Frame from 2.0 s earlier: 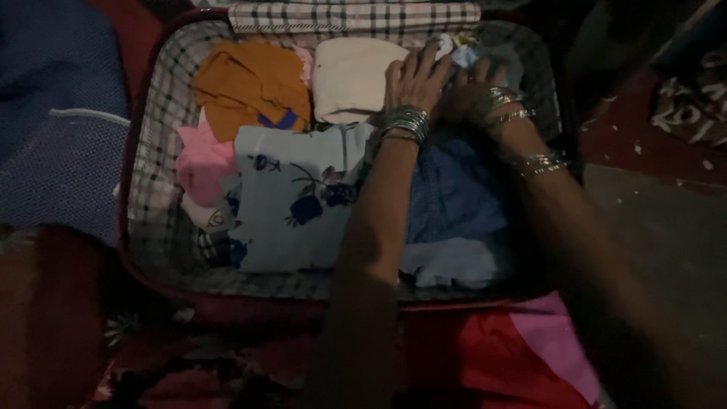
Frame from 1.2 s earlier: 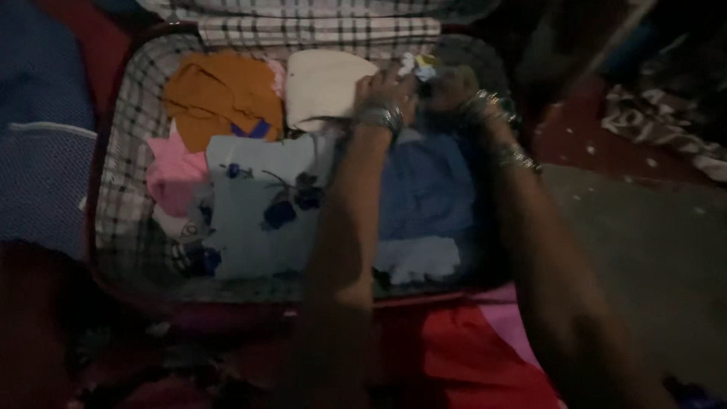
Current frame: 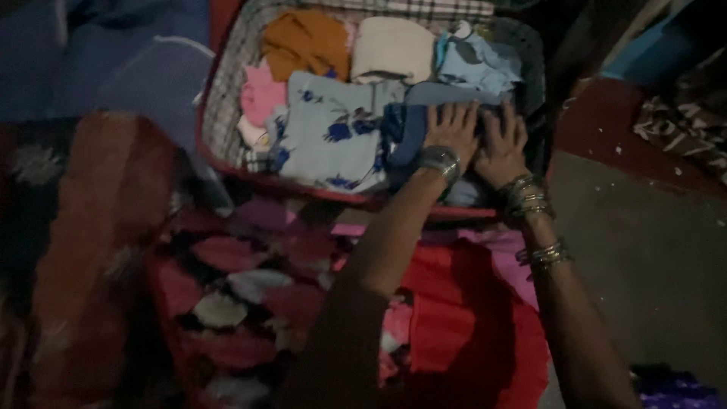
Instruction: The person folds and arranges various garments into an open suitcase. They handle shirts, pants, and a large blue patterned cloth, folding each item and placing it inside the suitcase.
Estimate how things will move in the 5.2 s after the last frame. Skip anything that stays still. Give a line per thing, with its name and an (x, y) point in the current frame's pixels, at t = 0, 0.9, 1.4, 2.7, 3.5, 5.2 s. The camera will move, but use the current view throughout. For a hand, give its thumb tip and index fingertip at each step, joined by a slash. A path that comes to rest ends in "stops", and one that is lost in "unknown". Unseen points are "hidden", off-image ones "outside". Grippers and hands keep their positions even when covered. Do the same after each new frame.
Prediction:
large blue patterned cloth: (114, 62) (114, 62) (131, 79) (204, 45) (376, 98) (434, 198)
left hand: (476, 138)/(473, 98) (244, 99)/(241, 84) (147, 140)/(108, 98) outside (362, 40)/(385, 3) (286, 183)/(263, 158)
right hand: (479, 146)/(480, 109) (250, 130)/(224, 81) (164, 148)/(110, 89) outside (495, 121)/(543, 19) (723, 207)/outside

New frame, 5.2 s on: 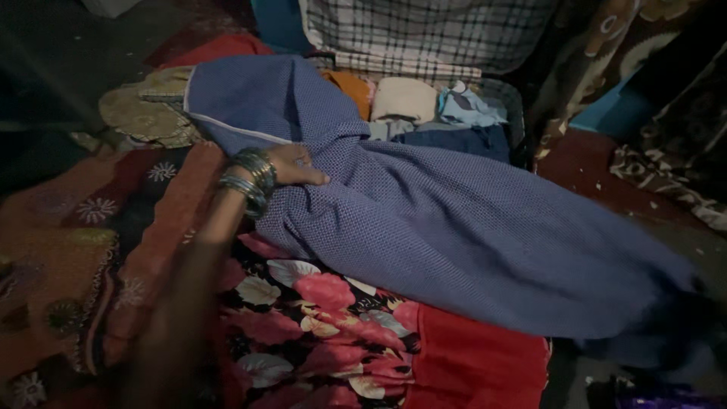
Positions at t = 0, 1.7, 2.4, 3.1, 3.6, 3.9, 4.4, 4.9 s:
large blue patterned cloth: (443, 216) (437, 183) (424, 177) (429, 195) (436, 215) (438, 222) (436, 206) (407, 158)
left hand: (324, 180)/(305, 166) (277, 76)/(269, 82) (320, 125)/(299, 116) (358, 95)/(323, 82) (384, 115)/(364, 107) (411, 152)/(393, 129) (360, 105)/(370, 82) (247, 82)/(243, 63)

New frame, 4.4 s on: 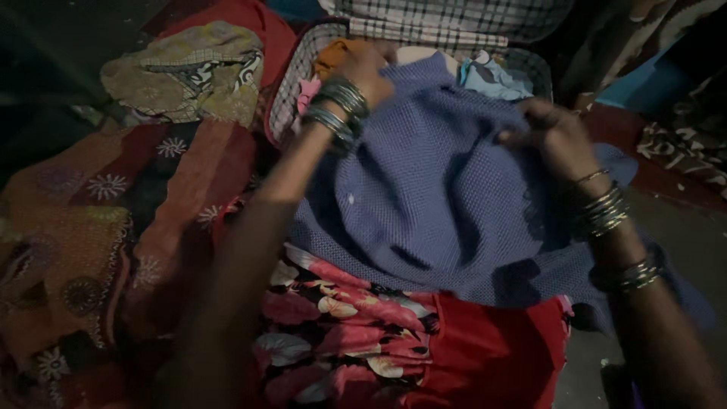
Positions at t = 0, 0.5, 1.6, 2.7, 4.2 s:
large blue patterned cloth: (454, 193) (423, 141) (422, 170) (443, 195) (462, 165)
left hand: (376, 84)/(388, 58) (256, 56)/(251, 35) (373, 95)/(396, 57) (448, 149)/(442, 121) (406, 76)/(387, 47)
right hand: (509, 134)/(506, 121) (541, 7)/outside (511, 152)/(492, 129) (498, 223)/(481, 201) (665, 103)/(661, 76)

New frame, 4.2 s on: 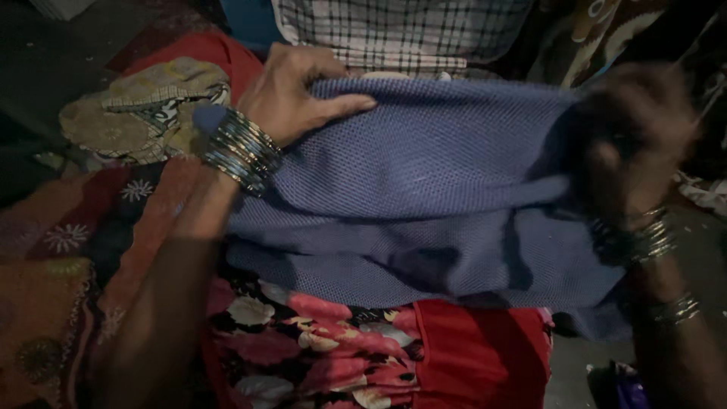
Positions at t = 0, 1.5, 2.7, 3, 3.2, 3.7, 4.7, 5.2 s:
large blue patterned cloth: (426, 193) (404, 209) (418, 181) (400, 217) (386, 220) (381, 222) (410, 208) (406, 214)
left hand: (362, 112)/(342, 84) (394, 149)/(394, 121) (303, 85)/(291, 77) (299, 191)/(296, 177) (299, 190)/(295, 176) (318, 158)/(313, 142) (332, 119)/(344, 84) (409, 136)/(415, 112)
right hand: (607, 124)/(601, 101) (437, 263)/(425, 244) (579, 126)/(581, 117) (496, 245)/(490, 237) (509, 225)/(493, 204) (385, 179)/(381, 149) (568, 159)/(560, 128) (427, 156)/(440, 137)

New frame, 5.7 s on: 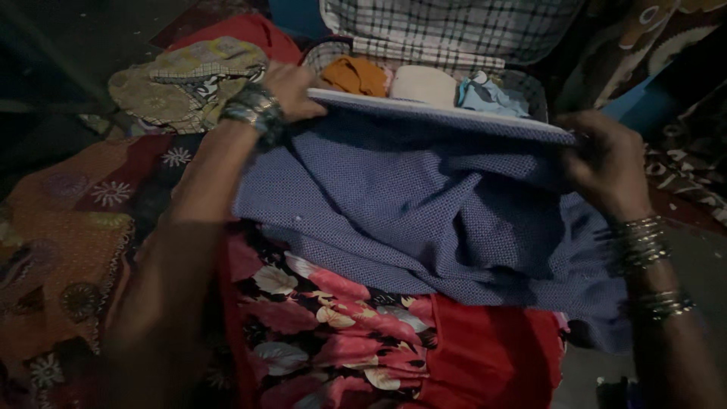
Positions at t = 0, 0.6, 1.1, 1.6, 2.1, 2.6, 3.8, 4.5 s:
large blue patterned cloth: (437, 204) (434, 187) (424, 211) (433, 208) (443, 175) (439, 166) (439, 163) (423, 184)
left hand: (331, 116)/(324, 88) (275, 77)/(279, 68) (366, 63)/(353, 36) (470, 125)/(465, 82) (389, 27)/(371, 5) outside (289, 18)/(265, 14) (469, 80)/(466, 54)
right hand: (563, 152)/(557, 120) (605, 128)/(616, 109) (532, 105)/(548, 86) (473, 109)/(476, 88) (549, 106)/(557, 87) (547, 107)/(564, 88) (638, 81)/(642, 73) (501, 81)/(507, 52)

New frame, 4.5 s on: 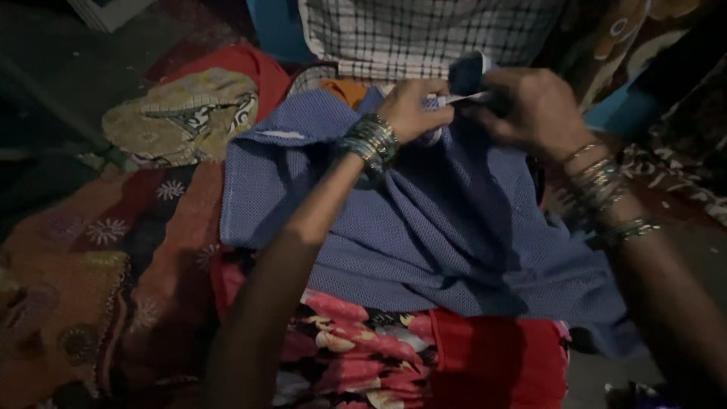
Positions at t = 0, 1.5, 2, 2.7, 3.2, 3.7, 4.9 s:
large blue patterned cloth: (415, 216) (464, 179) (429, 212) (427, 219) (423, 222) (422, 225) (467, 223)
left hand: (452, 115)/(448, 90) (415, 7)/outside (419, 99)/(397, 80) (444, 185)/(433, 174) (438, 198)/(433, 183) (436, 196)/(433, 181) (422, 162)/(425, 142)
right hand: (482, 116)/(486, 89) (565, 69)/(576, 53) (478, 94)/(478, 92) (453, 188)/(455, 175) (446, 189)/(450, 180) (448, 191)/(448, 181) outside

